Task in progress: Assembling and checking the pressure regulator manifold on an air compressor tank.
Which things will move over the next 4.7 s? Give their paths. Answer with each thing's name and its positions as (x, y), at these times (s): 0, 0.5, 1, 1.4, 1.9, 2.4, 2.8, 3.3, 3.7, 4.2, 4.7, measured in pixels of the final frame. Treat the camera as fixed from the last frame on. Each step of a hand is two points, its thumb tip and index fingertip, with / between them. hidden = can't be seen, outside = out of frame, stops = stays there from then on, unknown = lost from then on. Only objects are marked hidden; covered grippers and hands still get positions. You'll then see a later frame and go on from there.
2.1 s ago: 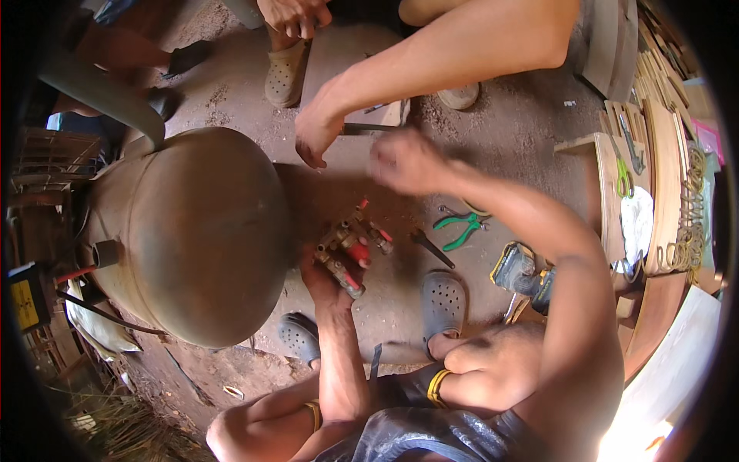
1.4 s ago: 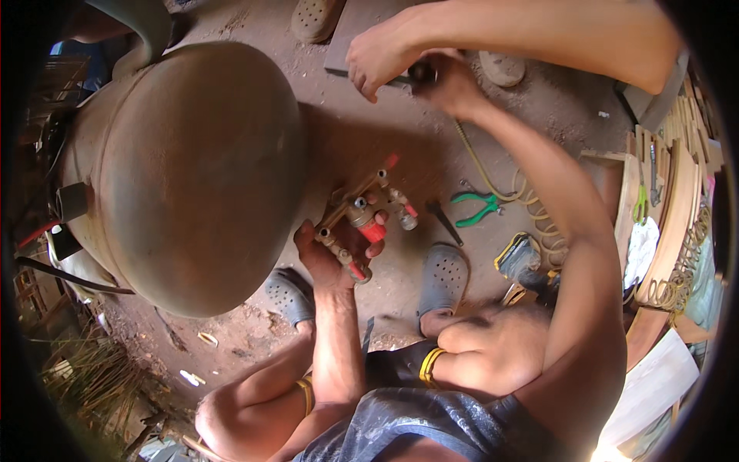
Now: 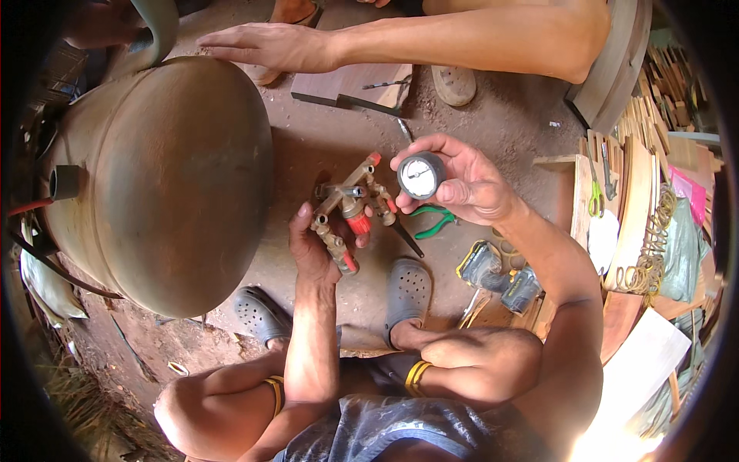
metal regulator manifold with red valves: (346, 202) (341, 202) (350, 206) (363, 206) (370, 215) (368, 218) (372, 218) (364, 216) (366, 210) (374, 212) (358, 203)
black pressure gauge: (420, 176) (431, 168) (410, 164) (412, 167) (417, 173) (416, 171) (421, 177) (413, 174) (407, 173) (414, 175) (396, 159)
left hand: (300, 202)/(331, 171) (282, 207)/(331, 177) (294, 225)/(333, 172) (347, 254)/(339, 171) (374, 255)/(343, 185) (372, 258)/(345, 187) (379, 256)/(349, 186) (369, 254)/(343, 185) (369, 247)/(344, 184) (380, 246)/(348, 186) (360, 236)/(336, 178)
right hand: (441, 191)/(409, 147) (452, 186)/(424, 128) (420, 188)/(426, 161) (419, 188)/(418, 151) (414, 198)/(424, 156) (412, 192)/(422, 150) (434, 143)/(410, 169) (426, 164)/(406, 181) (411, 188)/(418, 147) (417, 154)/(404, 176) (420, 160)/(405, 155)

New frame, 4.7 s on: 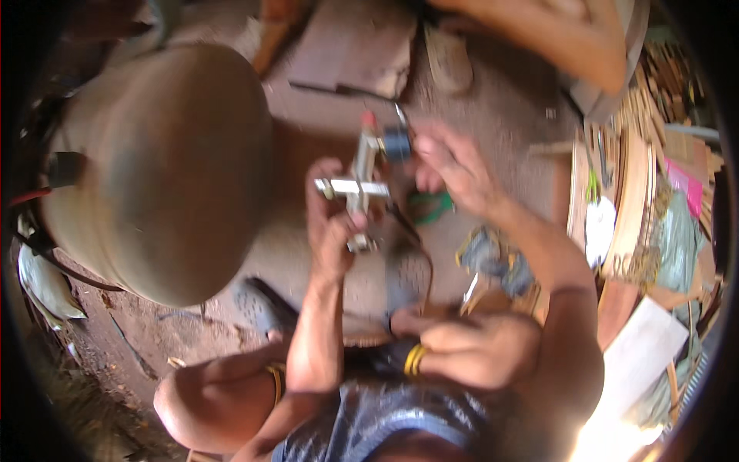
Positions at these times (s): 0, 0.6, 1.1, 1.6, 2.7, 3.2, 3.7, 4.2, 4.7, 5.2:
metal regulator manifold with red valves: (359, 187) (344, 189) (340, 188) (358, 189) (395, 200) (395, 201) (382, 200) (391, 198) (395, 198) (397, 202)
black pressure gauge: (396, 143) (384, 157) (378, 155) (396, 155) (417, 157) (423, 161) (403, 159) (416, 159) stops
left hand: (362, 219)/(337, 164) (323, 210)/(329, 162) (317, 208)/(328, 165) (359, 219)/(337, 167) (417, 239)/(371, 179) (420, 242)/(380, 193) (400, 229)/(358, 186) (402, 223)/(366, 183) (413, 230)/(371, 181) (420, 238)/(375, 189)
right hand: (421, 144)/(405, 140) (377, 180)/(377, 137) (383, 161)/(386, 147) (389, 175)/(395, 129) (427, 130)/(409, 147) (423, 127)/(405, 159) (395, 135)/(387, 162) (412, 129)/(400, 154) (404, 130)/(396, 159) (405, 131)/(397, 162)

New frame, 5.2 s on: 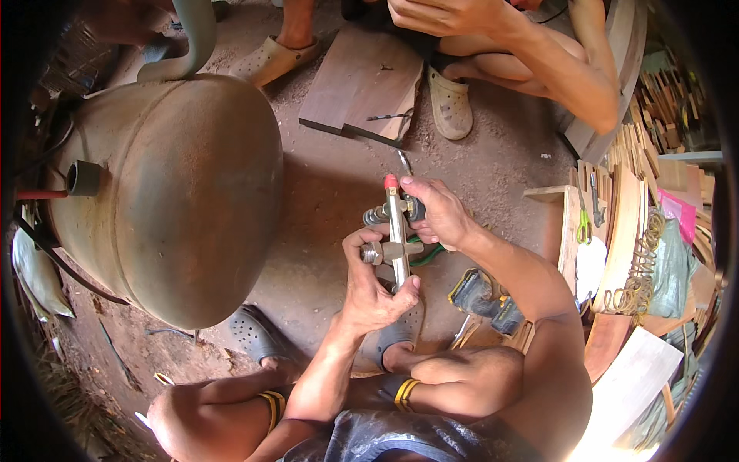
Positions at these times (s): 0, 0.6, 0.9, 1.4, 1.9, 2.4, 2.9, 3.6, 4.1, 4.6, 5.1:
metal regulator manifold with red valves: (397, 245) (393, 238) (398, 243) (376, 246) (362, 243) (362, 246) (359, 253) (354, 232) (364, 215) (378, 201) (369, 196)
black pressure gauge: (413, 207) (405, 203) (407, 206) (406, 196) (391, 195) (394, 198) (390, 209) (378, 187) (388, 164) (402, 135) (408, 122)
black pressure gauge: hidden outside outside outside outside outside outside outside outside (509, 64) (583, 214)
left hand: (417, 279)/(378, 232) (415, 260)/(377, 231) (422, 269)/(380, 234) (351, 241)/(375, 218) (325, 240)/(373, 213) (327, 244)/(364, 211) (319, 255)/(366, 228) (321, 238)/(356, 206) (336, 208)/(372, 198) (346, 175)/(387, 165) (324, 169)/(362, 133)
right hand: (408, 178)/(398, 206) (401, 185)/(401, 188) (400, 183)/(386, 192) (439, 176)/(400, 180) (409, 204)/(392, 183) (403, 205)/(388, 192) (402, 216)/(385, 195) (424, 162)/(424, 124) (361, 15)/outside (484, 133)/(482, 28) (507, 237)/(553, 148)

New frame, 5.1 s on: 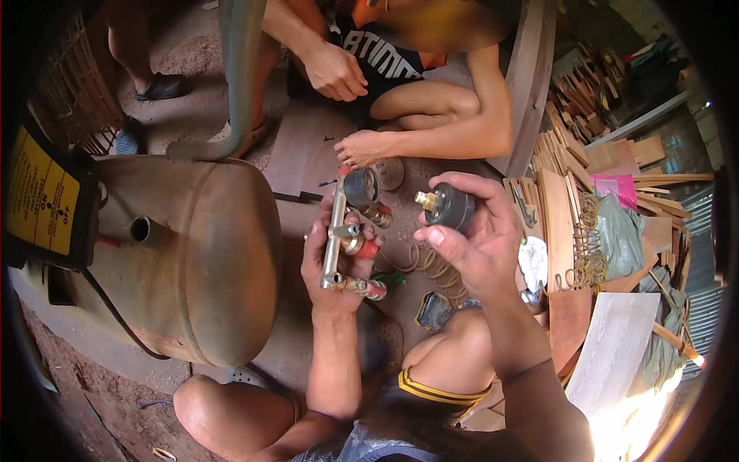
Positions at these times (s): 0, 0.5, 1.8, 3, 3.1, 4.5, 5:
black pressure gauge: (360, 186) (360, 193) (345, 194) (352, 190) (352, 190) (347, 193) (346, 195)
black pressure gauge: (449, 208) (449, 199) (308, 382) (376, 275) (378, 277) (366, 276) (370, 274)
left hand: (311, 224)/(332, 197) (308, 234)/(331, 202) (303, 226)/(332, 226) (320, 222)/(326, 202) (322, 222)/(324, 203) (312, 227)/(319, 209) (317, 226)/(324, 211)
right hand: (429, 237)/(445, 183) (441, 223)/(448, 173) (318, 376)/(293, 362) (381, 300)/(364, 259) (380, 301)/(364, 260) (364, 298)/(375, 261) (365, 299)/(374, 263)

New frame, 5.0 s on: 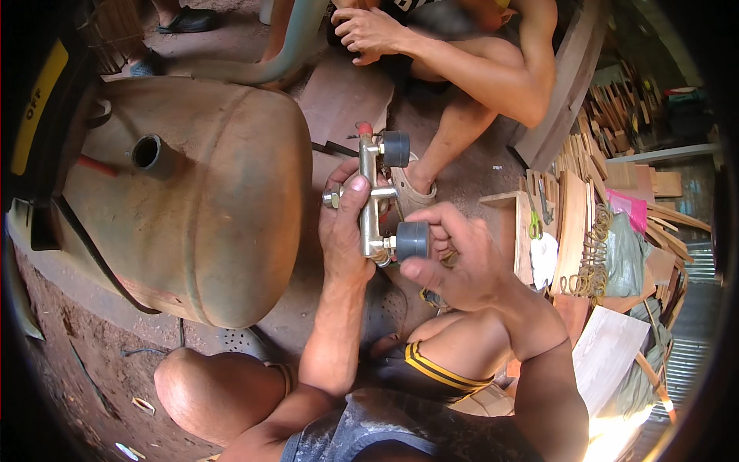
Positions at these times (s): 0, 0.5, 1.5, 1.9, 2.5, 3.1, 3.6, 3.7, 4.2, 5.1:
black pressure gauge: (395, 149) (401, 153) (396, 153) (391, 153) (405, 159) (386, 157) (392, 160) (395, 159) (391, 162) (379, 159)
left hand: (358, 177)/(364, 162) (360, 179)/(367, 164) (360, 179)/(365, 166) (359, 180)/(360, 166) (367, 181)/(369, 170) (355, 179)/(356, 168) (362, 181)/(362, 170) (362, 179)/(361, 169) (362, 180)/(359, 172) (367, 188)/(354, 177)
right hand: (402, 268)/(414, 230) (407, 268)/(412, 228) (411, 254)/(414, 213) (414, 242)/(413, 220) (416, 210)/(403, 236) (417, 225)/(401, 214) (406, 226)/(398, 235) (405, 221)/(398, 232) (397, 234)/(396, 215) (400, 205)/(396, 235)

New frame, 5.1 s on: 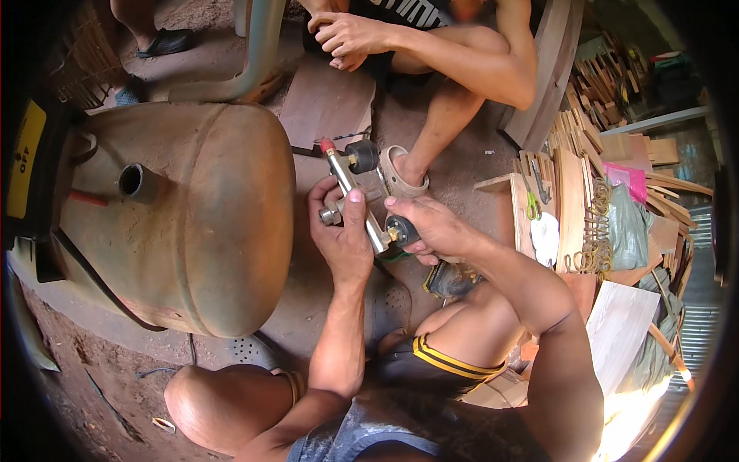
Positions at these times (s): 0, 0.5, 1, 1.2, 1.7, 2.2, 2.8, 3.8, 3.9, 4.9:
left hand: (352, 187)/(340, 178) (349, 184)/(347, 171) (343, 179)/(328, 169) (357, 183)/(327, 161) (352, 182)/(335, 165) (360, 186)/(328, 161) (357, 190)/(321, 166) (354, 186)/(330, 163) (353, 186)/(325, 163) (375, 196)/(327, 162)
right hand: (387, 200)/(388, 230) (397, 215)/(389, 209) (380, 217)/(381, 209) (389, 208)/(388, 213) (380, 222)/(379, 213) (383, 200)/(382, 222) (390, 204)/(391, 214) (396, 203)/(395, 211) (393, 200)/(396, 211) (401, 203)/(402, 219)

